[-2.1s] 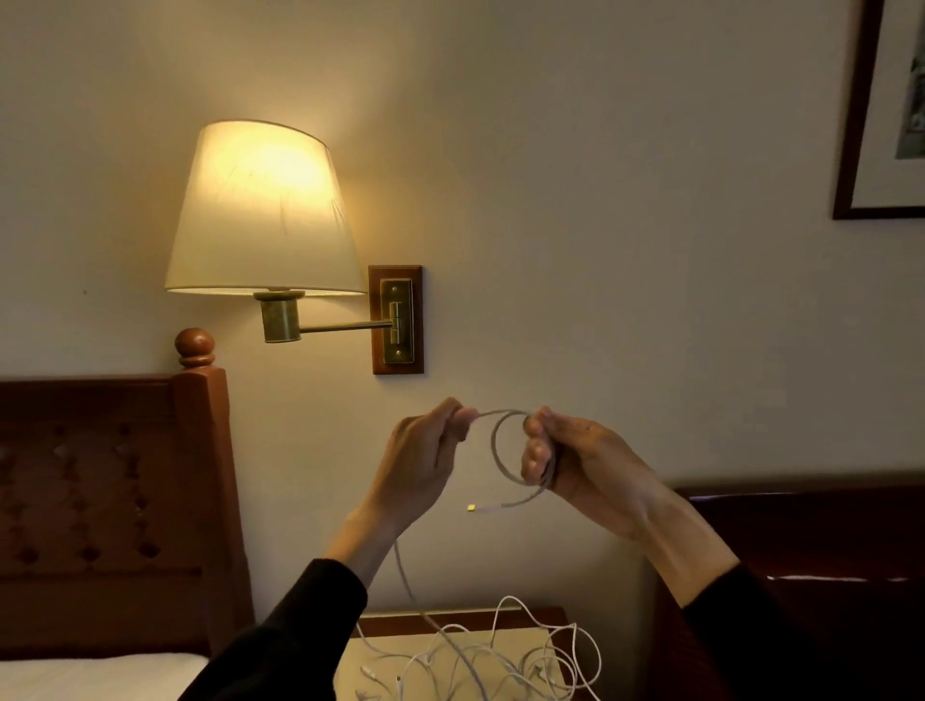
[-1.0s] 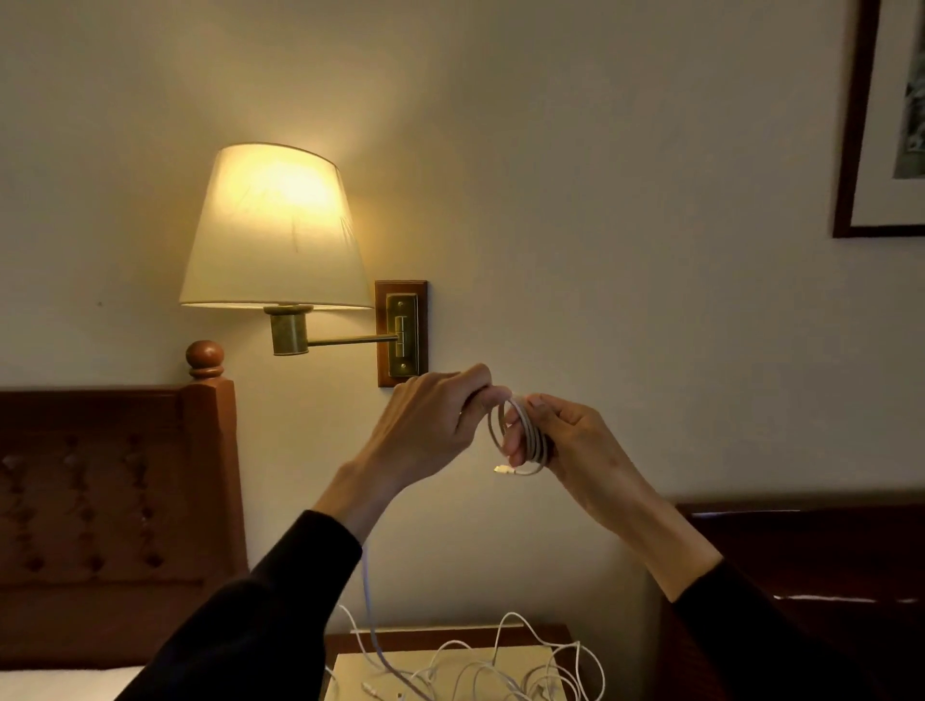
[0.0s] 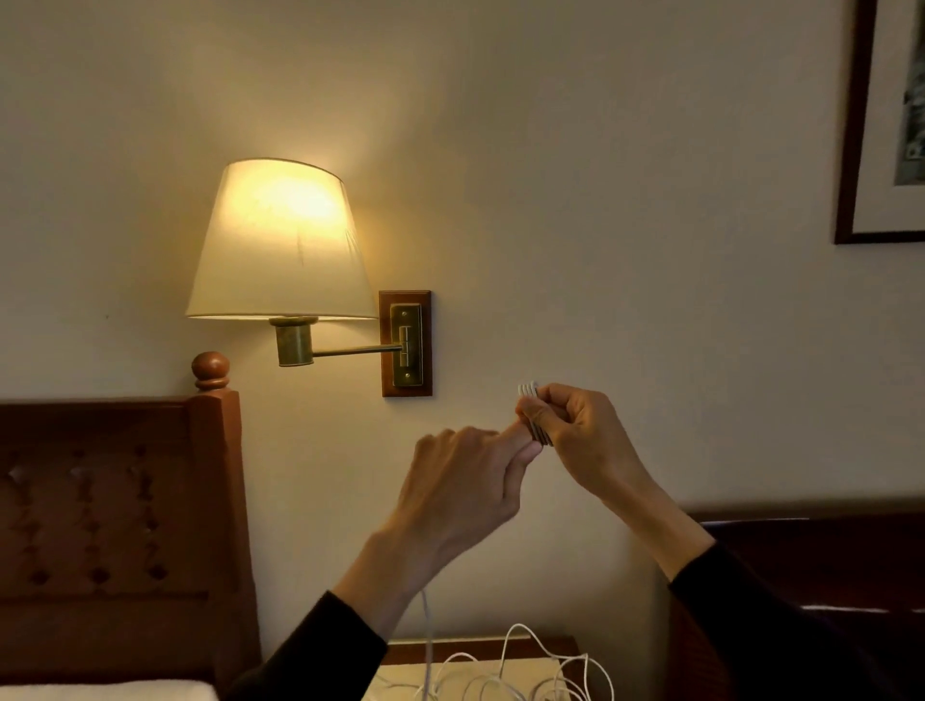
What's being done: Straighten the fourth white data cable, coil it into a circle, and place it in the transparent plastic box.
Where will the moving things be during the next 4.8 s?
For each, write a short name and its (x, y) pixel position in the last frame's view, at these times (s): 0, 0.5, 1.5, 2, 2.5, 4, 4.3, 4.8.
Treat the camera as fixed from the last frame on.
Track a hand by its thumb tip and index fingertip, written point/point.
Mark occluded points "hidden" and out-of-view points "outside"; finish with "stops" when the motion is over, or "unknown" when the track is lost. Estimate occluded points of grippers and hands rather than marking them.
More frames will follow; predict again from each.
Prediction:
white data cable: (533, 415) (515, 455) (500, 470) (496, 461) (509, 461) (499, 467) (515, 457) (479, 470)
left hand: (540, 439)/(533, 446) (508, 395)/(490, 418) (491, 437)/(469, 442) (441, 435)/(441, 457) (511, 562)/(483, 592) (433, 454)/(471, 486) (445, 491)/(458, 510) (453, 459)/(467, 453)
right hand: (524, 396)/(517, 422) (531, 412)/(507, 440) (492, 429)/(470, 458) (511, 423)/(487, 441) (502, 423)/(484, 439) (519, 419)/(498, 453) (538, 413)/(515, 441) (503, 429)/(480, 452)

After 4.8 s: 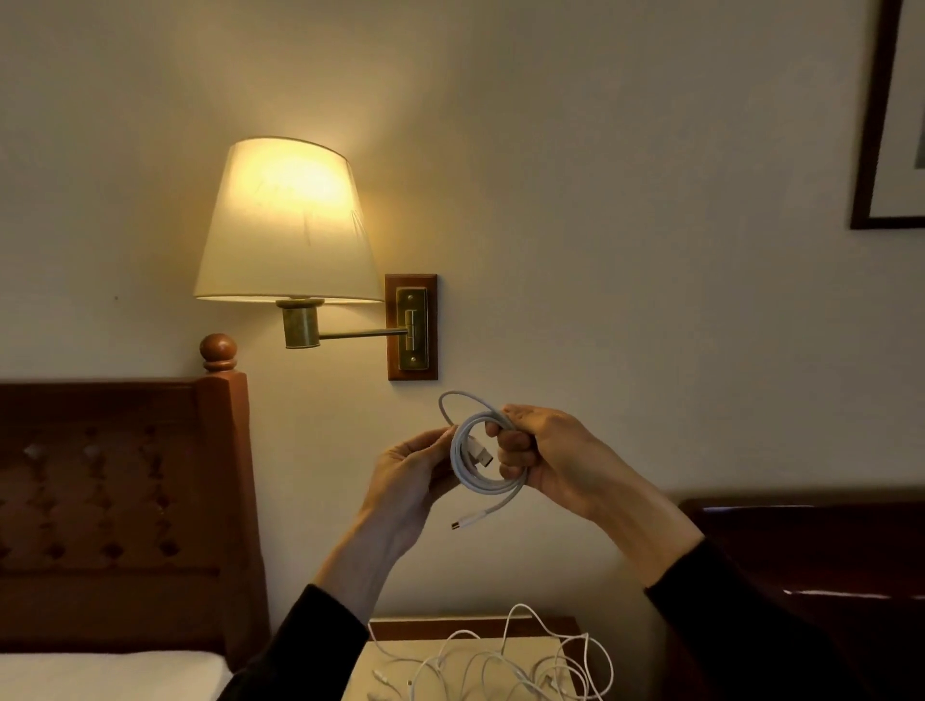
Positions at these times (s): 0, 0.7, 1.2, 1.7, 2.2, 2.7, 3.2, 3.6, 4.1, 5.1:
white data cable: (484, 451) (480, 430) (486, 431) (483, 444) (460, 436) (457, 427) (463, 429) (459, 419) (462, 445) outside
left hand: (458, 440)/(472, 434) (467, 444)/(453, 470) (452, 441)/(461, 510) (457, 410)/(476, 444) (427, 402)/(443, 438) (419, 396)/(441, 437) (421, 400)/(442, 439) (415, 390)/(436, 429) (423, 434)/(456, 456) outside
right hand: (509, 411)/(486, 433) (503, 389)/(476, 416) (494, 378)/(478, 413) (483, 386)/(466, 418) (500, 436)/(493, 442) (473, 434)/(479, 425) (481, 427)/(496, 418) (478, 470)/(490, 437) (507, 434)/(479, 435) outside

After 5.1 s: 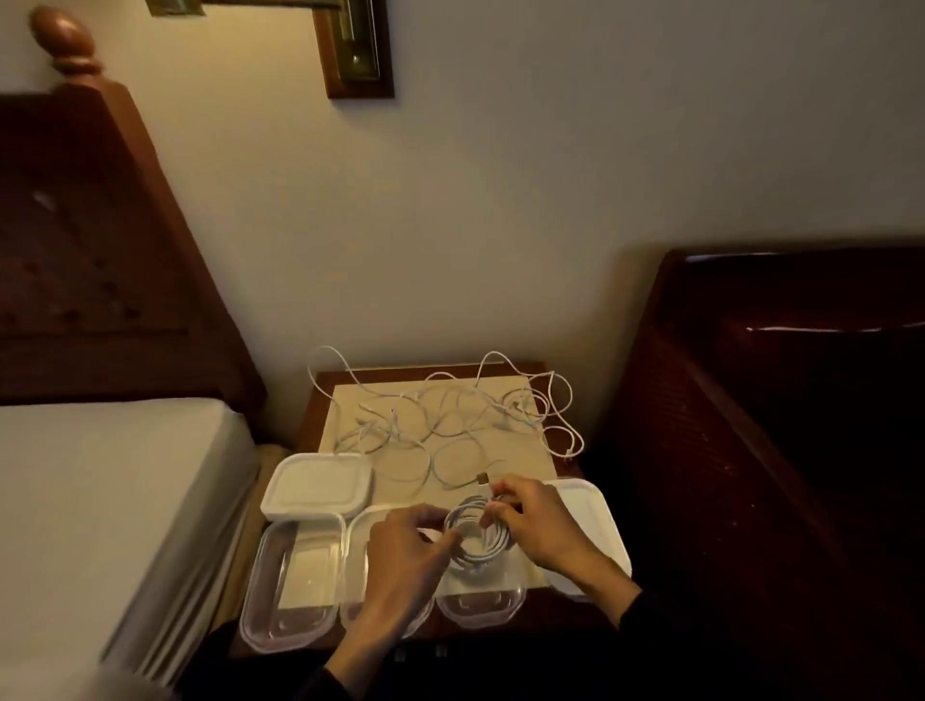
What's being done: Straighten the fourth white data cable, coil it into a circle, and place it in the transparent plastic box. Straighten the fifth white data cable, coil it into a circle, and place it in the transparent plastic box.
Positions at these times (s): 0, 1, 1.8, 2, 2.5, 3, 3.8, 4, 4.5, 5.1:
white data cable: (477, 529) (477, 563) (490, 531) (490, 531) (490, 531) hidden hidden hidden hidden hidden
white plastic lid: (318, 484) (318, 484) (318, 484) (323, 480) (318, 481) (310, 463) (491, 538) (490, 545) (477, 529) (481, 547)
left hand: (466, 529)/(465, 519) (446, 554)/(448, 558) (340, 464)/(338, 474) (296, 467)/(286, 466) (280, 484)/(277, 482) (262, 463)/(269, 464) (473, 499)/(464, 470) (512, 599)/(478, 500) (488, 604)/(481, 482) (472, 646)/(489, 507)
right hand: (490, 503)/(483, 503) (484, 552)/(495, 550) (381, 488)/(377, 496) (370, 481)/(371, 489) (360, 488)/(367, 475) (349, 470)/(363, 456) (528, 553)/(521, 553) (527, 559)/(523, 558) (522, 582)/(513, 544) (532, 581)/(519, 595)

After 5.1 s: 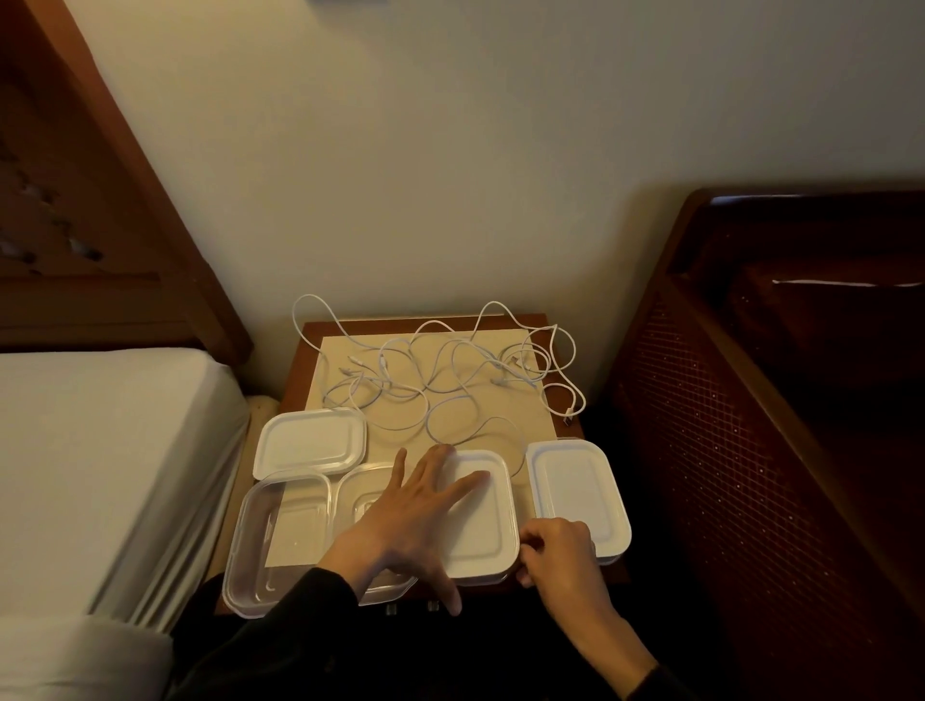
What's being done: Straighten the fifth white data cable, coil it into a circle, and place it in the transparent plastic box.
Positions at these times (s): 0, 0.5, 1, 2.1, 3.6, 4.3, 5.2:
white data cable: (499, 361) (499, 361) (499, 361) (499, 361) (446, 146) (494, 60) (474, 173)
white plastic lid: (474, 513) (471, 515) (471, 506) (513, 473) (489, 432) stops
transparent plastic box: (477, 575) (477, 575) (475, 580) (507, 525) hidden hidden hidden
plastic box with white lid: (580, 497) (580, 497) (580, 497) (583, 479) (580, 436) hidden hidden
left hand: (463, 609)/(484, 468) (480, 600)/(494, 466) (472, 570)/(459, 449) (537, 495)/(513, 438) (421, 230)/(406, 210) outside (483, 49)/(507, 9)
right hand: (527, 544)/(513, 557) (494, 507)/(498, 471) (487, 518)/(498, 476) (563, 479)/(560, 448) (477, 100)/(465, 95) (561, 56)/(545, 111) outside/(518, 34)

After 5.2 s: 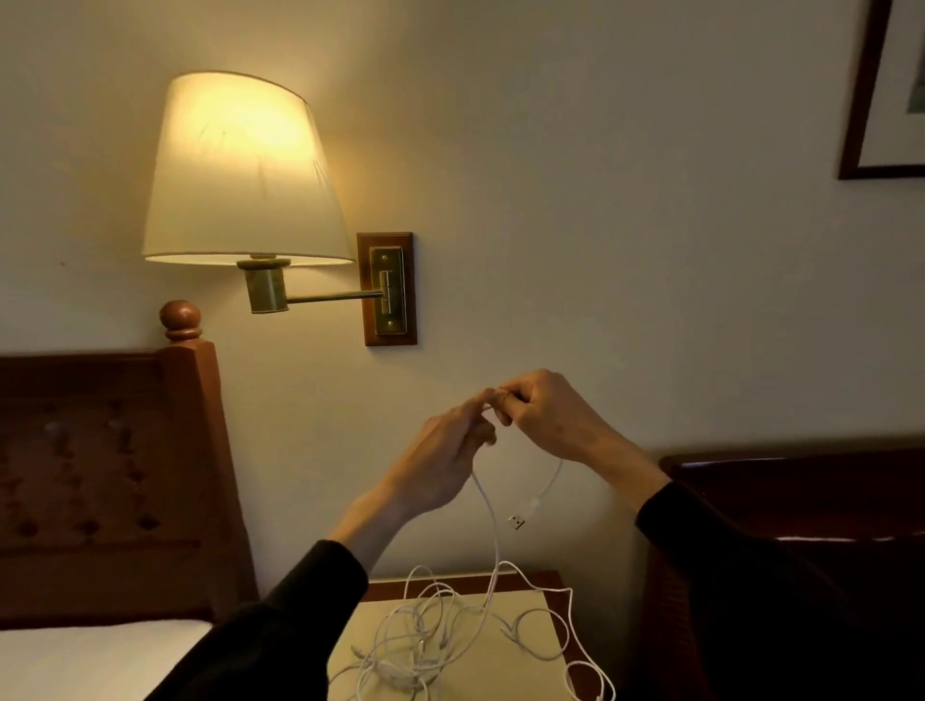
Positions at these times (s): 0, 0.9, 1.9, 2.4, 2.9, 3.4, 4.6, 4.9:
white data cable: (484, 470) (512, 392) (410, 387) (412, 400) (438, 442) (455, 415) (417, 442) (421, 467)
left hand: (489, 425)/(501, 402) (406, 452)/(394, 477) (360, 403)/(362, 374) (356, 311)/(374, 322) (343, 482)/(342, 468) (418, 385)/(431, 387) (390, 441)/(404, 440) (377, 435)/(391, 435)
right hand: (488, 387)/(509, 424) (644, 332)/(638, 354) (436, 381)/(430, 404) (451, 488)/(446, 512) (505, 414)/(503, 438) (480, 444)/(473, 478) (437, 454)/(420, 457) (458, 523)/(444, 523)

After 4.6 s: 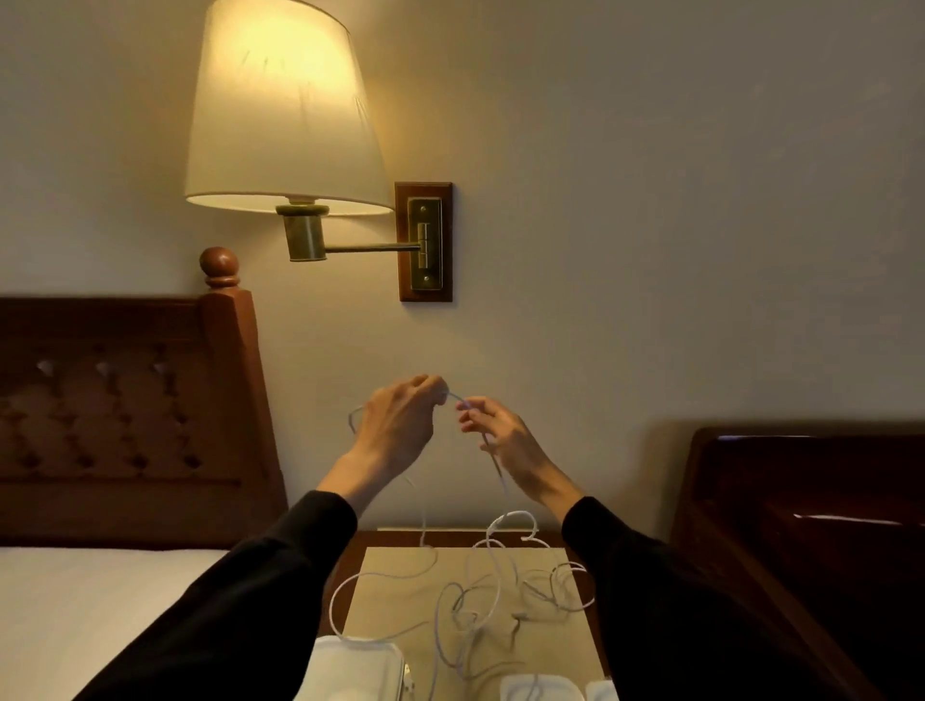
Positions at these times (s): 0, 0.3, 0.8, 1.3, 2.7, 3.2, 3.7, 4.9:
white data cable: (455, 397) (459, 422) (458, 390) (500, 347) (546, 348) (536, 353) (513, 308) (527, 329)
left hand: (428, 396)/(442, 396) (415, 389)/(429, 390) (411, 362)/(422, 361) (428, 415)/(420, 436) (523, 429)/(491, 458) (518, 309)/(503, 334) (451, 342)/(450, 374) (480, 287)/(477, 320)
right hand: (474, 411)/(456, 414) (491, 480)/(477, 480) (497, 408)/(484, 436) (592, 300)/(583, 306) (581, 290)/(565, 307) (537, 314)/(517, 352) (556, 264)/(553, 283) (529, 288)/(501, 313)

